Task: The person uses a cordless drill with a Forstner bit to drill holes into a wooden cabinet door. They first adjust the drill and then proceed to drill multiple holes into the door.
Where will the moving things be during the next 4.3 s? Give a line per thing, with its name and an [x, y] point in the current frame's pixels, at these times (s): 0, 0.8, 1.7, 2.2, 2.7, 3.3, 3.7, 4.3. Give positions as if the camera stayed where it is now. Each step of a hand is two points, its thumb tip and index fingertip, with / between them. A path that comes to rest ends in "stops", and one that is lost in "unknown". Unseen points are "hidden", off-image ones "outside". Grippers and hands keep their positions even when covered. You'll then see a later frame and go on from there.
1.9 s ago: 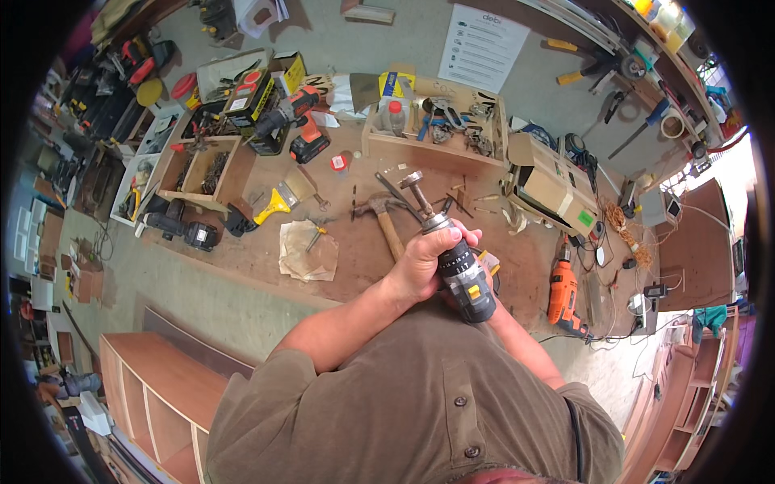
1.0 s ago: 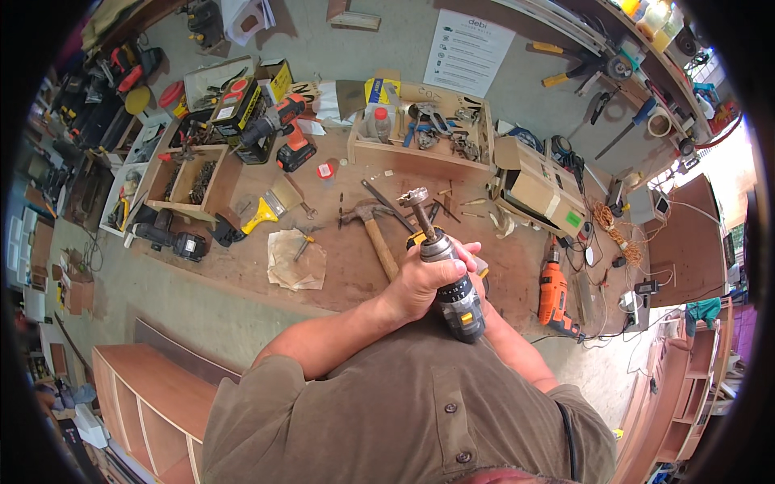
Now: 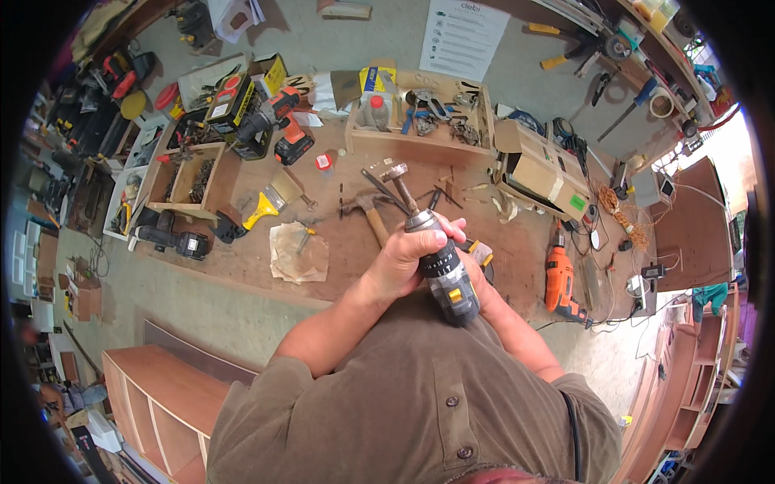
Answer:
grey and yellow cordless drill with Forstner bit: [446, 276] [449, 230] [443, 269] [444, 267] [444, 265] [470, 267] [448, 265] [437, 262]
left hand: [439, 238]/[448, 230] [419, 179]/[423, 190] [442, 230]/[443, 228] [446, 230]/[440, 225] [437, 218]/[443, 220] [471, 233]/[469, 228] [451, 226]/[454, 222] [436, 217]/[438, 217]
right hand: [432, 282]/[431, 260] [440, 261]/[444, 230] [443, 259]/[442, 241] [451, 255]/[450, 239] [443, 263]/[446, 236] [459, 257]/[478, 236] [442, 260]/[443, 237] [427, 274]/[431, 257]

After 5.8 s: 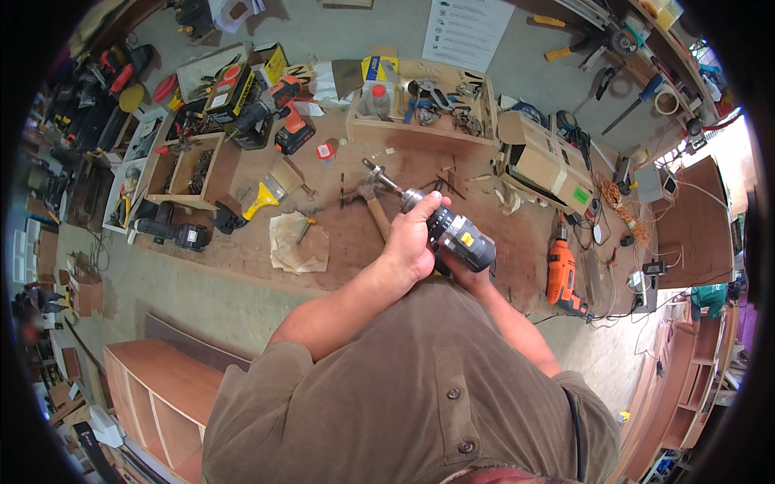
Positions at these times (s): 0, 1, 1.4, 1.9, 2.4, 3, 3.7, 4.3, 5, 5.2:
grey and yellow cordless drill with Forstner bit: [455, 235] [450, 247] [453, 253] [451, 248] [453, 246] [460, 242] [462, 239] [456, 246] [465, 270] [470, 273]
left hand: [432, 195]/[441, 202] [441, 201]/[443, 206] [442, 208]/[447, 214] [438, 202]/[444, 209] [433, 202]/[439, 208] [397, 179]/[418, 181] [418, 209]/[441, 196] [442, 210]/[453, 205] [463, 235]/[470, 230] [473, 247]/[476, 233]
right hand: [436, 254]/[447, 225] [430, 268]/[433, 256] [433, 269]/[433, 253] [432, 267]/[433, 250] [432, 266]/[434, 249] [452, 276]/[449, 262] [447, 274]/[446, 252] [437, 270]/[442, 250] [452, 258]/[447, 241] [451, 262]/[444, 243]

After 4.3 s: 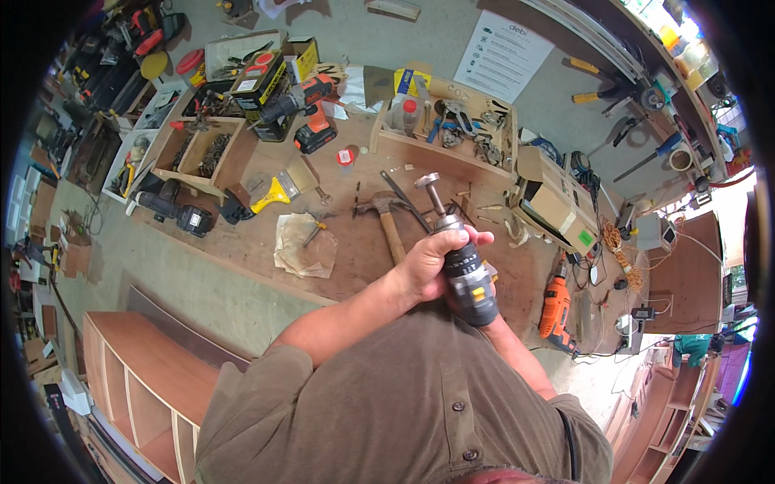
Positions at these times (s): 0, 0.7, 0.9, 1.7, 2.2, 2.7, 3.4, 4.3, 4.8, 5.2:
grey and yellow cordless drill with Forstner bit: [466, 273] [472, 297] [477, 301] [479, 307] [473, 302] [456, 278] [457, 286] [457, 291] [440, 278] [441, 281]
left hand: [464, 239]/[474, 235] [481, 266]/[487, 261] [489, 279]/[493, 266] [494, 297]/[498, 272] [489, 284]/[490, 268] [458, 235]/[463, 238] [464, 245]/[469, 249] [465, 256]/[473, 249] [450, 237]/[452, 237] [444, 250]/[455, 244]
right hand: [441, 293]/[449, 274] [458, 283]/[454, 266] [457, 287]/[452, 267] [460, 290]/[458, 269] [462, 294]/[456, 271] [440, 296]/[439, 276] [442, 299]/[441, 273] [444, 295]/[449, 268] [439, 288]/[443, 259] [449, 280]/[453, 258]

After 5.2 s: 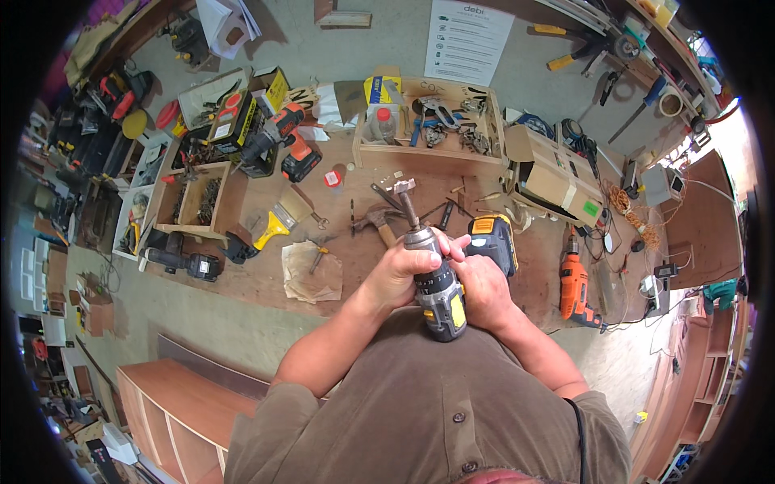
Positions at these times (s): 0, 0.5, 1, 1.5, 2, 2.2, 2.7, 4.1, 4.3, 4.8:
grey and yellow cordless drill with Forstner bit: [441, 289] [444, 291] [449, 293] [448, 296] [451, 293] [450, 292] [456, 293] [450, 278] [458, 269] [461, 274]
left hand: [434, 260]/[446, 250] [439, 252]/[451, 248] [403, 237]/[447, 233] [408, 228]/[437, 229] [411, 222]/[445, 230] [435, 260]/[462, 251] [452, 278]/[467, 261] [434, 245]/[454, 231] [450, 275]/[469, 246] [465, 289]/[477, 252]

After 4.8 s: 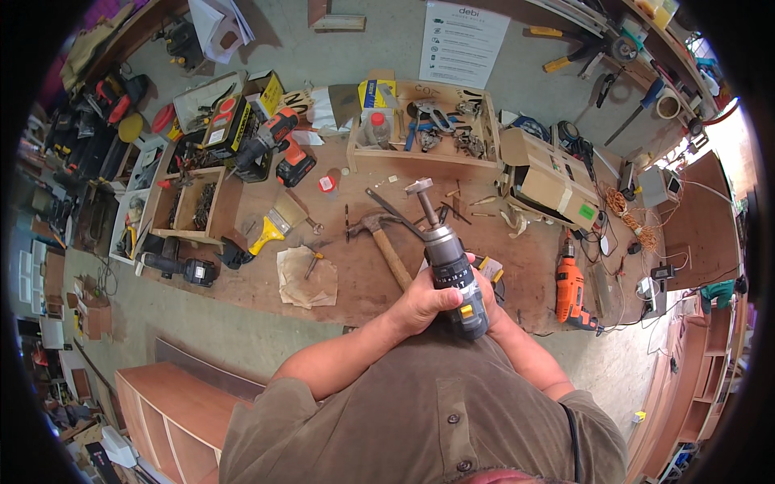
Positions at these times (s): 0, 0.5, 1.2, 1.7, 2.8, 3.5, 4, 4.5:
grey and yellow cordless drill with Forstner bit: [455, 281] [456, 298] [459, 299] [456, 297] [469, 210] [467, 263] [451, 286] [459, 296]
left hand: [459, 296]/[471, 258] [441, 280]/[469, 263] [452, 286]/[472, 258] [445, 278]/[463, 254] [428, 170]/[450, 178] [460, 218]/[465, 218] [449, 245]/[452, 248] [473, 281]/[470, 266]
right hand: [446, 296]/[450, 272] [447, 295]/[446, 279] [450, 295]/[450, 266] [449, 293]/[451, 263] [477, 231]/[459, 214] [451, 283]/[453, 256] [447, 292]/[450, 265] [458, 287]/[461, 275]

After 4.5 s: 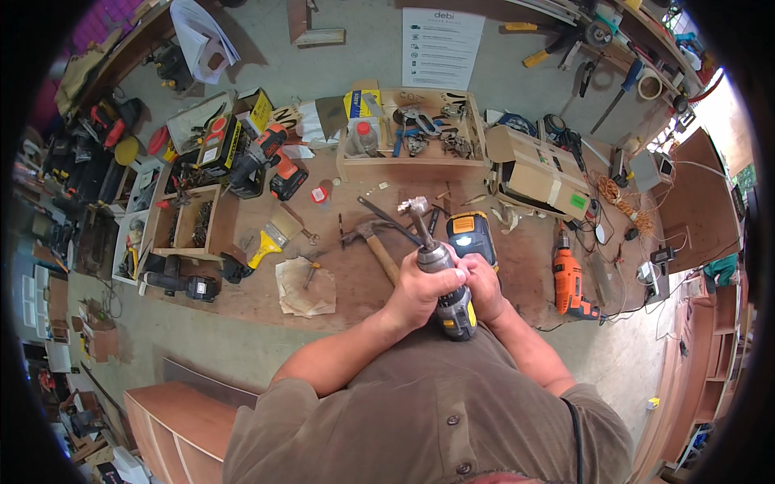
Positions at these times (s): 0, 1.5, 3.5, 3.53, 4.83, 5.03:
grey and yellow cordless drill with Forstner bit: [452, 294] [460, 295] [457, 296] [457, 296] [467, 273] [469, 272]
left hand: [462, 277]/[459, 263] [481, 294]/[471, 271] [471, 279]/[459, 263] [470, 280]/[460, 265] [398, 227]/[455, 231] [400, 228]/[452, 232]

